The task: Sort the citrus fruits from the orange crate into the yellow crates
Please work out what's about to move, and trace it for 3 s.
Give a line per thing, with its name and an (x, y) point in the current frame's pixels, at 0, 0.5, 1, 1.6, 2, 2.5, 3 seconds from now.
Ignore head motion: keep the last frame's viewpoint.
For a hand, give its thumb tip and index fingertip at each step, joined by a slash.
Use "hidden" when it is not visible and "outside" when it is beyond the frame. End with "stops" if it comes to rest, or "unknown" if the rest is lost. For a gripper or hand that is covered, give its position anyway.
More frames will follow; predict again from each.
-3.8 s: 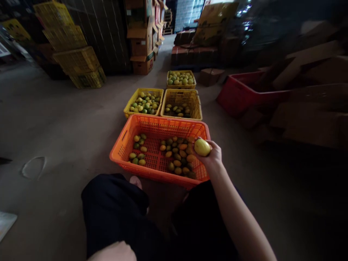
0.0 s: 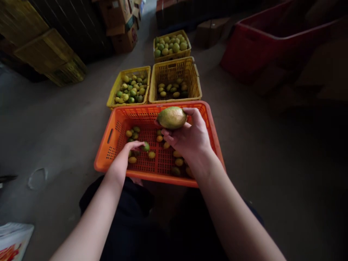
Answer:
yellow-green oval citrus fruit: (172, 117) (172, 114) (161, 127) (151, 119) (150, 124) (142, 120) (152, 122)
bright green citrus fruit: hidden (129, 118) (128, 128) (130, 122) (126, 125) (122, 125) (127, 128)
right hand: (182, 105)/(165, 112) (186, 96)/(169, 106) (169, 113)/(161, 118) (158, 114)/(153, 112) (156, 109)/(148, 118) (143, 113)/(148, 117) (159, 111)/(153, 115)

